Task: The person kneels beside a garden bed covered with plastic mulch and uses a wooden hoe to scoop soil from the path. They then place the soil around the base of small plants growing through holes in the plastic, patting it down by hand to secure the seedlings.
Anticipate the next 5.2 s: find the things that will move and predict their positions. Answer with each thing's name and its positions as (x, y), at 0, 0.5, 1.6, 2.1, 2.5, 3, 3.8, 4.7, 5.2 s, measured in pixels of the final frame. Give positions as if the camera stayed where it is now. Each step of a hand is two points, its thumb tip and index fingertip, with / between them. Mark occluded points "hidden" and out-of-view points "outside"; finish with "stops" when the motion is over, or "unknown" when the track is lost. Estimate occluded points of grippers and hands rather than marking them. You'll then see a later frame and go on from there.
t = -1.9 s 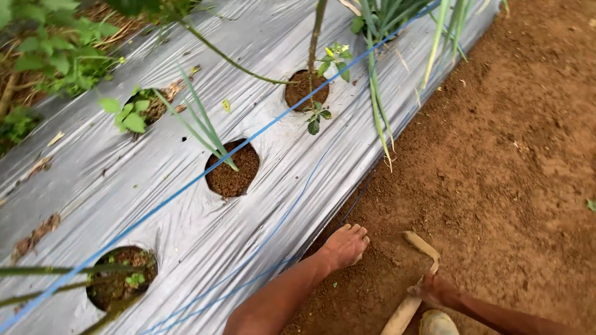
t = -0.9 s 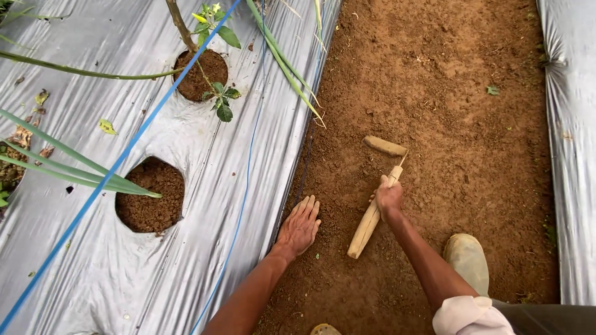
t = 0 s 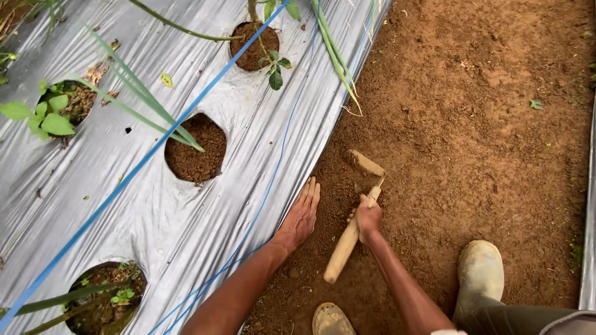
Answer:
wooden-handled hand hoe: (361, 216) (364, 214) (379, 233) (381, 230) (379, 230) (369, 262) (378, 254) (424, 261) (402, 270)
handful of brown soil: hidden hidden hidden hidden hidden hidden (348, 215) (348, 215) (360, 222)
left hand: (316, 217)/(322, 189) (315, 223)/(320, 198) (317, 216)/(318, 189) (315, 213)/(314, 183) (327, 213)/(321, 186) (321, 214)/(317, 188) (338, 237)/(329, 213) (349, 206)/(341, 178) (355, 215)/(347, 198)
right hand: (361, 200)/(359, 205) (365, 191)/(363, 196) (345, 217)/(341, 223) (346, 218)/(342, 224) (346, 213)/(344, 220) (349, 219)/(346, 224) (363, 214)/(361, 222) (383, 228)/(380, 234) (377, 242)/(374, 248)

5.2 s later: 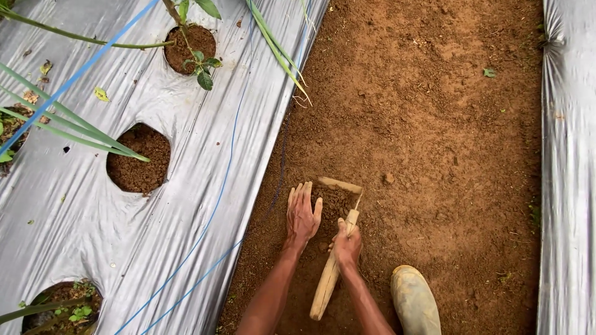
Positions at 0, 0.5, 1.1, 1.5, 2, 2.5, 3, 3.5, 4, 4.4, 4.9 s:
wooden-handled hand hoe: (342, 245) (355, 256) (355, 256) (355, 256) (355, 256) (355, 256) hidden hidden hidden hidden hidden
handful of brown soil: (332, 207) (322, 208) (320, 218) (323, 213) (295, 207) (179, 166) (150, 148) (140, 164) (142, 171) (153, 164) (147, 168)
left hand: (319, 200)/(311, 185) (311, 208)/(303, 194) (305, 210)/(308, 203) (290, 207)/(305, 200) (248, 207)/(269, 200) (93, 182)/(112, 168) (81, 151)/(94, 140) (60, 149)/(93, 134) (79, 181)/(87, 167) (136, 180)/(132, 165) (123, 175)/(101, 149)
right hand: (345, 224)/(344, 230) (337, 200)/(335, 194) (331, 208)/(323, 204) (344, 198)/(333, 195) (323, 192)/(317, 189) (203, 143)/(190, 143) (145, 109)/(138, 118) (130, 151)/(115, 144) (147, 149)/(144, 139) (155, 162)/(150, 154) (138, 168)/(130, 153)

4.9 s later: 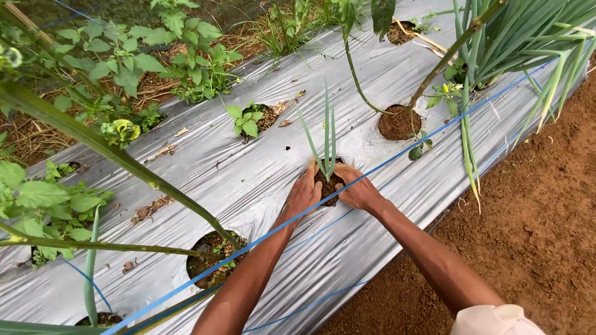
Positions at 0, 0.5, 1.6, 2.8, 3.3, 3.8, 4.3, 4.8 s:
left hand: (318, 181)/(313, 157) (316, 185)/(315, 170) (329, 199)/(326, 198) (324, 206)/(329, 200) (330, 218)/(325, 200) (337, 213)/(323, 177) (333, 202)/(327, 172) (331, 191)/(331, 167)
right hand: (333, 183)/(330, 169) (333, 186)/(333, 181) (333, 187)/(344, 200) (338, 201)/(337, 199) (332, 199)/(335, 199) (335, 200)/(338, 185) (332, 193)/(335, 170) (331, 191)/(332, 167)

